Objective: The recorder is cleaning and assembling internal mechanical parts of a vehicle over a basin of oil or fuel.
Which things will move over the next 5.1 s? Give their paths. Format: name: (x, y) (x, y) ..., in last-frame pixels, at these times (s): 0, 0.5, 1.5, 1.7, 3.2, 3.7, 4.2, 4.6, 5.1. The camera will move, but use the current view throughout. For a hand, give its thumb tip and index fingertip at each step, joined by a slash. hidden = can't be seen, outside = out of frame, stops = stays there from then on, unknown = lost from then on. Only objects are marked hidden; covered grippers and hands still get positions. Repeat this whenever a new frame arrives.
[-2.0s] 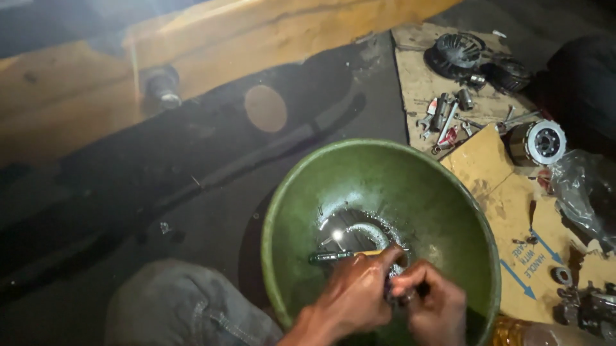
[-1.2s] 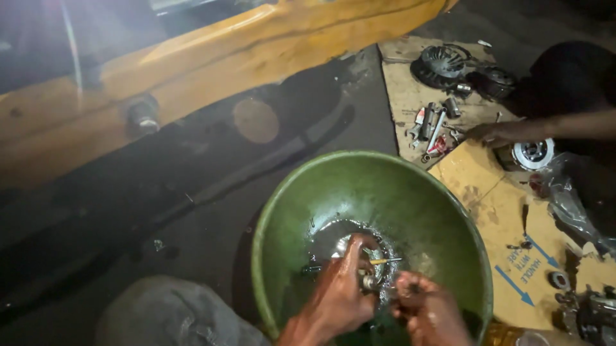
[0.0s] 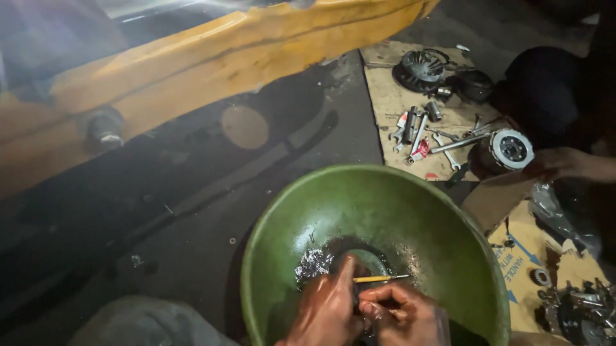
small cylindrical metal engine part with flange: (360, 308) (355, 310) (358, 321) (364, 315) (335, 264) (326, 261) (337, 286) (312, 263) (312, 264)
screwdriver with green handle and yellow shaft: (360, 280) (360, 280) (360, 280) (360, 280) (360, 280) (360, 280) (360, 280) (360, 280) (369, 260)
left hand: (355, 315)/(349, 258) (354, 319)/(357, 283) (358, 335)/(367, 285) (346, 329)/(356, 274) (321, 241)/(341, 243) (312, 239)/(351, 242) (333, 247)/(343, 272) (325, 247)/(315, 243) (316, 241)/(313, 239)
right hand: (366, 304)/(366, 289) (384, 300)/(372, 302) (392, 333)/(382, 330) (375, 325)/(378, 322) (370, 339)/(364, 329) unknown

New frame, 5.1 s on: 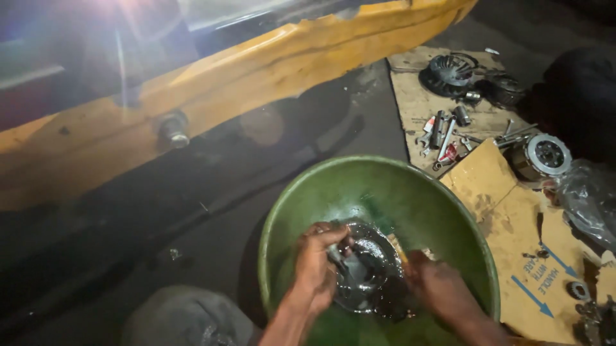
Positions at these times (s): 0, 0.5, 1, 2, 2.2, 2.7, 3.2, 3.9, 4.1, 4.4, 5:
small cylindrical metal engine part with flange: (337, 254) (371, 285) (369, 284) (376, 282) (378, 283) (382, 287) (387, 285) (377, 287) (369, 281) (367, 282) (364, 283)
screwdriver with green handle and yellow shaft: (391, 237) (497, 216) (468, 211) (470, 210) (466, 209) (466, 217) (472, 219) (481, 225) (482, 229) (486, 237) (488, 241)
left hand: (341, 231)/(338, 229) (366, 254)/(376, 262) (363, 260)/(376, 263) (370, 262)/(390, 267) (373, 266)/(392, 270) (378, 268)/(389, 274) (378, 276)/(382, 272) (369, 268)/(386, 271) (356, 256)/(377, 260) (355, 256)/(378, 261) (349, 257)/(374, 262)
right hand: (410, 277)/(409, 263) (420, 267)/(439, 245) (405, 265)/(430, 250) (411, 263)/(441, 247) (408, 268)/(436, 249) (405, 269)/(434, 249) (401, 269)/(428, 250) (403, 266)/(428, 250) (408, 267)/(434, 252) (405, 270)/(430, 257) (400, 269)/(425, 258)

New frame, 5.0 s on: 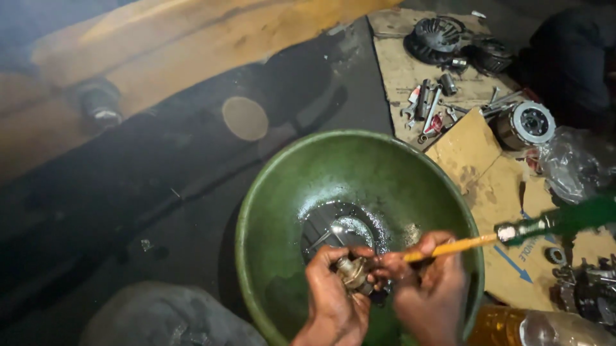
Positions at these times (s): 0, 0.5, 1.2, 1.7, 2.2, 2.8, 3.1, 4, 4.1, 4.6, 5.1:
small cylindrical metal engine part with flange: (354, 275) (354, 277) (355, 274) (359, 272) (352, 270) (324, 240) (328, 241) (345, 245) (350, 247) (307, 238) (297, 235)
screwdriver with green handle and yellow shaft: (497, 236) (498, 244) (501, 251) (503, 241) (509, 218) (336, 239) stops
left hand: (339, 248)/(365, 253) (340, 252)/(364, 256) (345, 251)/(364, 255) (348, 253)/(366, 258) (338, 240)/(364, 249) (347, 229)/(341, 227) (348, 221)/(347, 228) (341, 217)/(352, 222) (343, 219)/(360, 227) (294, 207)/(305, 216) (286, 204)/(299, 211)
right hand: (392, 259)/(419, 246) (392, 263)/(419, 250) (390, 261)/(421, 252) (394, 260)/(420, 249) (415, 248)/(436, 231) (494, 282)/(500, 260) outside outside (559, 285)/(553, 264) (341, 257)/(352, 261) (349, 268)/(351, 268)

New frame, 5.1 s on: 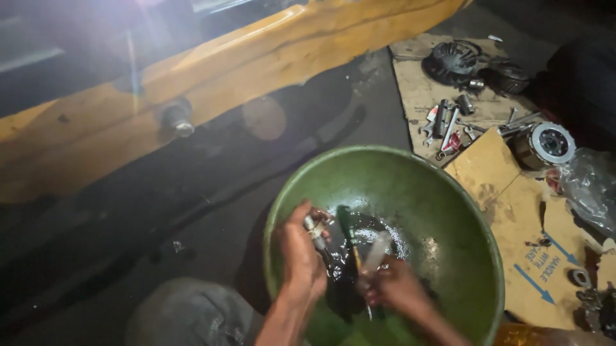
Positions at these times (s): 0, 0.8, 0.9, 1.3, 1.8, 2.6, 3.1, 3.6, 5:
small cylindrical metal engine part with flange: (316, 234) (373, 278) (372, 277) (371, 281) (373, 278) (371, 277) (373, 282) (367, 286) (373, 297)
flat metal hacksaw blade piece: (376, 254) (434, 257) (432, 257) (435, 256) (434, 252) (429, 255) (436, 255) (429, 272) (426, 272)
left hand: (306, 204)/(318, 211) (364, 250)/(380, 255) (362, 249)/(376, 253) (361, 251)/(379, 255) (364, 248)/(383, 254) (362, 249)/(378, 254) (363, 254)/(382, 256) (364, 240)/(372, 245) (367, 244)/(374, 269)
right hand: (363, 271)/(364, 271) (410, 266)/(414, 251) (408, 269)/(411, 254) (411, 264)/(415, 252) (410, 263)/(414, 250) (402, 266)/(405, 253) (407, 262)/(413, 250) (402, 284)/(408, 269) (400, 283)/(401, 276)

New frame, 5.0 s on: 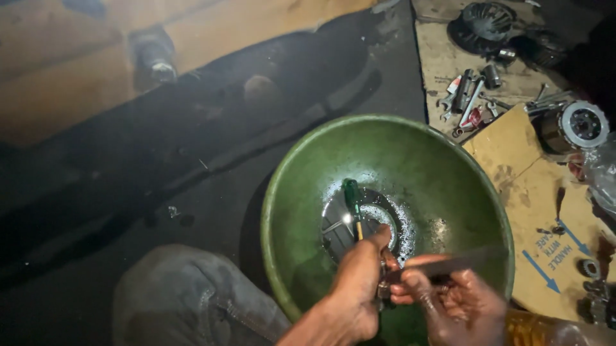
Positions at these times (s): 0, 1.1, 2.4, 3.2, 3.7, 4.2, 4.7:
flat metal hacksaw blade piece: (446, 265) (454, 261) (481, 252) (468, 253) (473, 250) (482, 254) (484, 249)
left hand: (381, 228)/(387, 257) (371, 220)/(386, 249) (411, 267)/(423, 261) (412, 262)/(425, 264) (413, 260)/(424, 260) (408, 259)/(421, 258) (410, 255)/(427, 253)
right hand: (414, 274)/(416, 266) (425, 274)/(427, 261) (448, 269)/(448, 252) (444, 279)/(441, 261) (447, 272)/(447, 256) (446, 270)/(450, 255) (448, 269)/(444, 257)

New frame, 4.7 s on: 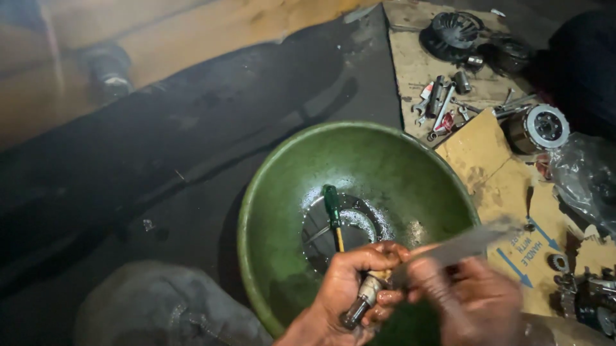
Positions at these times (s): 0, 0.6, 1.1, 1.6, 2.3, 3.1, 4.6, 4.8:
small cylindrical metal engine part with flange: (369, 291) (367, 296) (363, 304) (371, 304) (375, 305) (376, 309) (374, 314) (372, 314)
flat metal hacksaw blade piece: (457, 249) (470, 253) (443, 272) (496, 267) (494, 276) (513, 273) (470, 283) (445, 284)
left hand: (387, 258)/(404, 256) (386, 263)/(405, 263) (380, 269)/(395, 270) (391, 276)/(404, 271) (396, 280)/(404, 278) (401, 287)/(408, 277) (393, 292)/(401, 284) (390, 289)/(401, 282)
right hand: (424, 270)/(421, 258) (433, 263)/(437, 254) (419, 308)/(407, 279) (449, 286)/(458, 274) (445, 291)/(449, 281) (460, 295)/(466, 283) (437, 299)/(437, 292) (412, 309)/(415, 294)

